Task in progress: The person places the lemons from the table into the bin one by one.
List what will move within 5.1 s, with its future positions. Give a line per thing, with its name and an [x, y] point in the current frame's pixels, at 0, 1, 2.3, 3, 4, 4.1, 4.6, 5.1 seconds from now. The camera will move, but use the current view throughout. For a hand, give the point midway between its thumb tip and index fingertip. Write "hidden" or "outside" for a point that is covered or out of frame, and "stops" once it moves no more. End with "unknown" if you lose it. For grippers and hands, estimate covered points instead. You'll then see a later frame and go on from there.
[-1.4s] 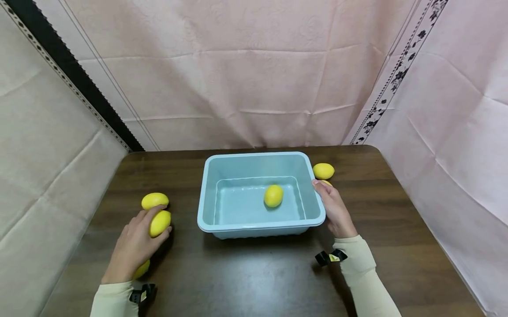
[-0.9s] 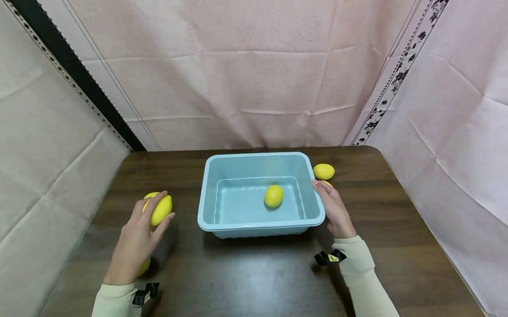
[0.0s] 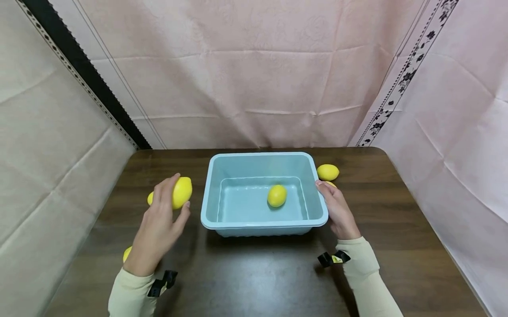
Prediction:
yellow lemon: [181, 192] [208, 194] [227, 194] [249, 214] stops
left hand: [182, 191] [213, 193] [232, 195] [231, 194] [182, 177] [176, 177] [151, 180] [152, 187]

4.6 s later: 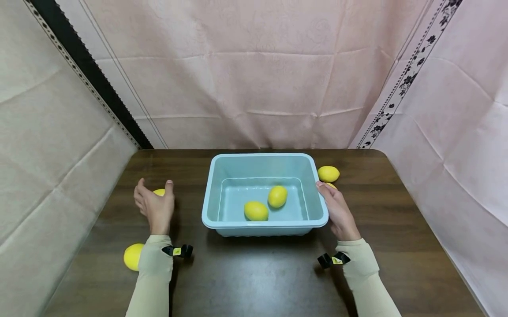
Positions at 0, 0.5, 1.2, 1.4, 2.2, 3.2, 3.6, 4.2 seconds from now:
yellow lemon: [160, 194] [160, 194] [163, 193] [164, 193] [165, 190] [176, 174] [183, 172] [192, 169]
left hand: [153, 179] [153, 186] [162, 189] [161, 189] [164, 186] [176, 168] [184, 168] [194, 165]

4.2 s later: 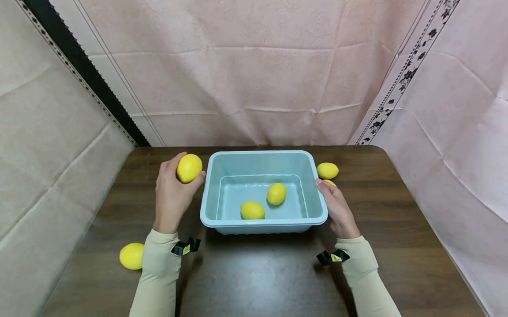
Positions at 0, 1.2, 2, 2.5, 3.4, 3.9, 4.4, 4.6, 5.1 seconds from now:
yellow lemon: [189, 168] [215, 164] [227, 167] [231, 170] [232, 209] stops
left hand: [192, 164] [217, 162] [230, 167] [234, 169] [229, 166] [223, 167] [209, 175] [200, 180] [171, 206]

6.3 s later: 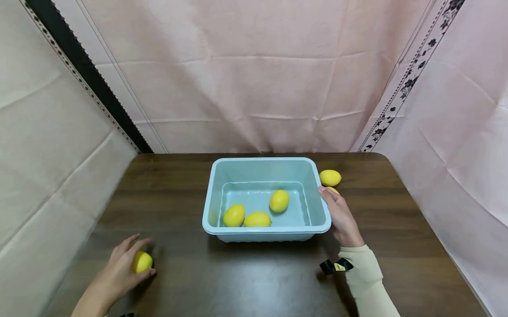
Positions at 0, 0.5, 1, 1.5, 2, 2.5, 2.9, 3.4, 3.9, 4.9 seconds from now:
yellow lemon: [142, 262] [148, 253] [151, 251] [153, 248] [155, 245] [159, 234] [166, 224] [177, 207] [186, 185] [213, 175]
left hand: [154, 255] [155, 253] [157, 248] [158, 246] [159, 242] [166, 228] [174, 217] [184, 201] [188, 181] [215, 174]

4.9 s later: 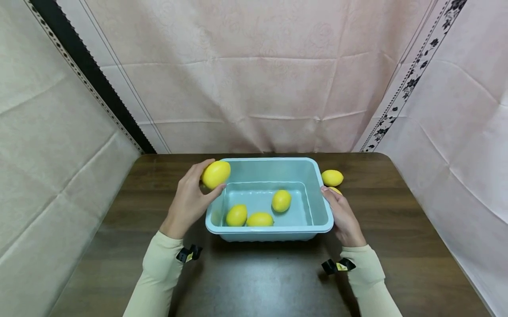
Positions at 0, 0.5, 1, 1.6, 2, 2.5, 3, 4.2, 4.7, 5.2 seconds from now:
yellow lemon: [216, 174] [224, 173] [231, 176] [242, 198] stops
left hand: [218, 174] [225, 174] [231, 177] [234, 176] [232, 173] [223, 171] [210, 173] [212, 183] stops
right hand: [318, 189] [318, 189] [318, 189] [318, 189] [318, 189] [317, 189] [317, 188] [318, 188] [321, 187] [328, 174]

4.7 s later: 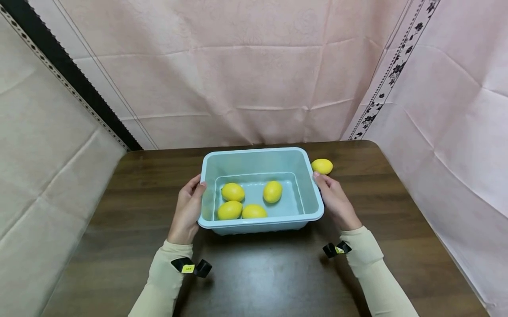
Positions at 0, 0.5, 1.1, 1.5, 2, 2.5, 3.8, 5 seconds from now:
yellow lemon: [321, 166] [321, 166] [321, 166] [321, 166] [320, 165] [320, 165] [328, 152] [299, 160]
right hand: [311, 178] [317, 165] [317, 160] [317, 159] [317, 163] [320, 164] [323, 149] [293, 158]

